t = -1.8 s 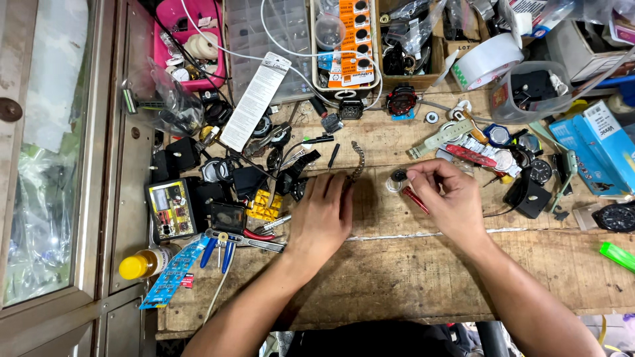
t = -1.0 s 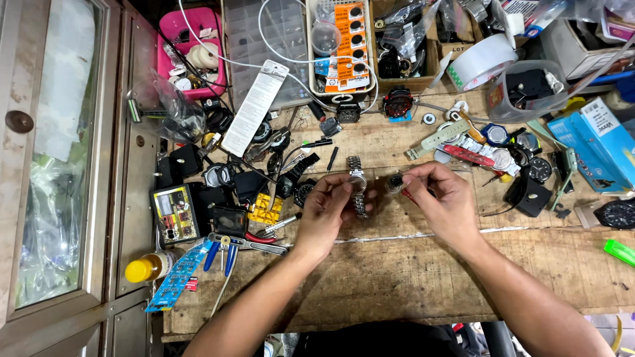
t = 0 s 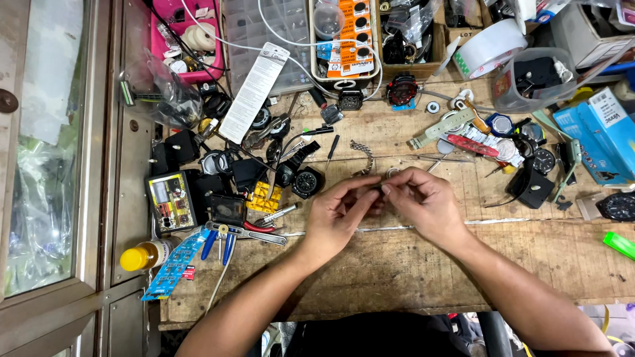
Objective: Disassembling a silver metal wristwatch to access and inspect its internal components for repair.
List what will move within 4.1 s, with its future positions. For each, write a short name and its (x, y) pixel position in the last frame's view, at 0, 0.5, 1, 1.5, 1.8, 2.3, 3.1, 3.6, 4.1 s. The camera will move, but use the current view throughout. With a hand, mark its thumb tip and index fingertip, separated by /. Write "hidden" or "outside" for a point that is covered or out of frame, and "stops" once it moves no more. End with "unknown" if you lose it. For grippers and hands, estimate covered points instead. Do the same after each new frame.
watch movement with black dial: (382, 187) (367, 180) (369, 182) (374, 185) (376, 186) (376, 186) (368, 187) (373, 183) (372, 181)
left hand: (375, 198)/(378, 176) (361, 181)/(366, 166) (362, 181)/(368, 166) (371, 185)/(375, 171) (372, 187)/(375, 172) (369, 188)/(373, 173) (362, 191)/(369, 177) (361, 191)/(370, 179) (367, 195)/(363, 161)
right hand: (386, 191)/(386, 187) (392, 193)/(385, 188) (394, 184)/(392, 173) (386, 183)/(386, 177) (386, 182)/(386, 178) (386, 185)/(386, 180) (381, 181)/(379, 177) (380, 184)/(378, 179) (386, 183)/(387, 175)

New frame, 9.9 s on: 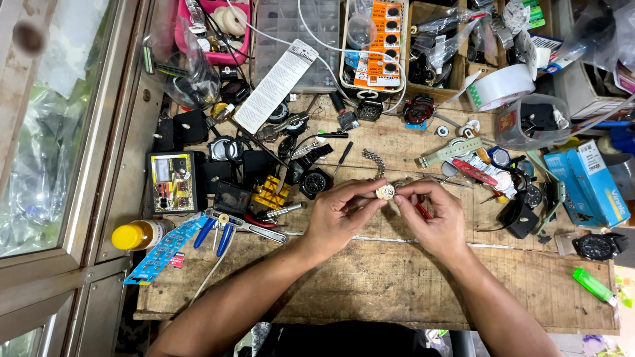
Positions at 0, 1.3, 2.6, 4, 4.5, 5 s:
silver metal wristwatch: (379, 169) (379, 169) (379, 169) (379, 169) (380, 175) (395, 187)
watch movement with black dial: (385, 192) (387, 197) (374, 202) (391, 198) (400, 177) (396, 193)
left hand: (379, 206)/(384, 183) (372, 203)/(382, 185) (375, 213)/(378, 203) (385, 204)/(399, 189) (369, 192)/(366, 191) (386, 198)/(389, 189)
right hand: (396, 197)/(399, 191) (398, 198)/(398, 197) (386, 212)/(387, 206) (395, 205)/(396, 200) (413, 190)/(411, 188) (405, 198)/(402, 198)

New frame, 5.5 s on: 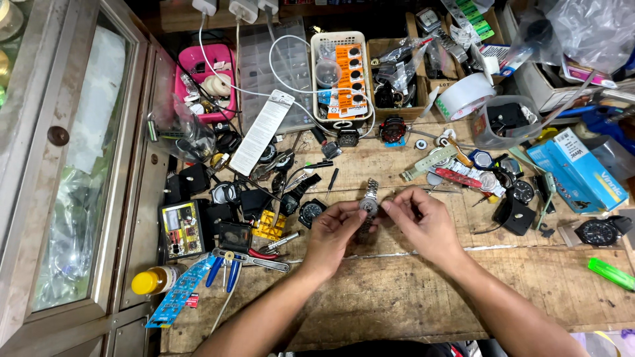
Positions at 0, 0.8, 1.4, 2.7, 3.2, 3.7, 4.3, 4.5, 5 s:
silver metal wristwatch: (369, 204) (346, 196) (351, 199) (360, 206) (360, 208) (363, 210) (372, 217) stops
watch movement with black dial: (368, 206) (345, 196) (351, 199) (359, 207) (360, 209) (363, 210) (372, 217) stops
left hand: (370, 213)/(369, 202) (344, 203)/(345, 194) (350, 207)/(350, 199) (364, 216)/(362, 205) (365, 215)/(363, 205) (365, 217)/(363, 210) (370, 224)/(365, 219) (372, 225)/(367, 220) (374, 228)/(370, 220)
right hand: (386, 209)/(391, 212) (374, 226)/(380, 222) (381, 214)/(386, 210) (372, 212)/(389, 211) (373, 212)/(390, 214) (376, 216)/(392, 206) (384, 223)/(392, 207) (385, 226)/(394, 212) (385, 226)/(396, 211)

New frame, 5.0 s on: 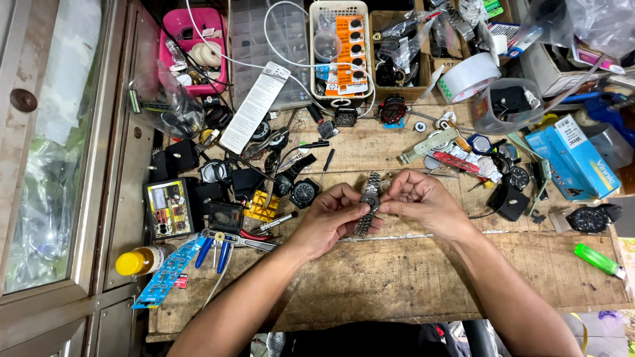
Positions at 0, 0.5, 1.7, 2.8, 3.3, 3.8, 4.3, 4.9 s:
silver metal wristwatch: (370, 202) (352, 183) (363, 185) (369, 191) (369, 192) (366, 192) (369, 192) (351, 187)
watch movement with black dial: (370, 201) (352, 182) (363, 185) (368, 194) (367, 196) (365, 196) (359, 192) (351, 187)
white plastic spacer ring: hidden (388, 189) (388, 183) (368, 194) (367, 196) (365, 196) (365, 198) (351, 187)
left hand: (373, 211)/(369, 203) (353, 190)/(352, 182) (359, 205)/(356, 189) (369, 213)/(364, 196) (365, 210)/(363, 198) (357, 206)/(357, 196) (363, 208)/(362, 202) (347, 189)/(348, 189)
right hand: (383, 210)/(394, 195) (386, 197)/(388, 186) (390, 190)/(390, 177) (375, 200)/(384, 178) (376, 202)/(381, 193) (378, 202)/(377, 192) (378, 205)/(379, 195) (439, 173)/(440, 169)

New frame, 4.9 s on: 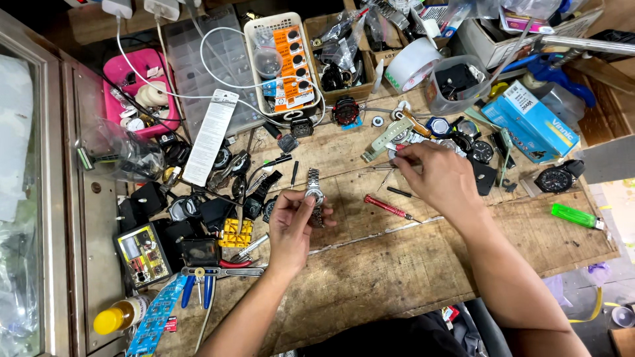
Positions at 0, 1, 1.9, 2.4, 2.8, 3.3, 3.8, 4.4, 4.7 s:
silver metal wristwatch: (314, 196) (317, 194) (329, 195) (333, 198) (334, 199) (328, 195) (342, 207) (343, 206) (342, 201)
round steel case back: (393, 155) (350, 187) (331, 198) (335, 203) (337, 206) (333, 204) hidden hidden hidden
left hand: (310, 199)/(311, 199) (313, 205)/(311, 197) (330, 210)/(324, 199) (325, 209)/(324, 203) (326, 211)/(326, 208) (319, 207)/(324, 200) (337, 217)/(339, 195) (329, 215)/(331, 212) (327, 211)/(327, 207)
right hand: (399, 163)/(399, 159) (359, 190)/(360, 179) (339, 197)/(343, 197) (341, 204)/(340, 196) (343, 204)/(343, 200) (340, 204)/(335, 194) (349, 212)/(337, 200) (344, 214)/(333, 204) (339, 208)/(334, 192)

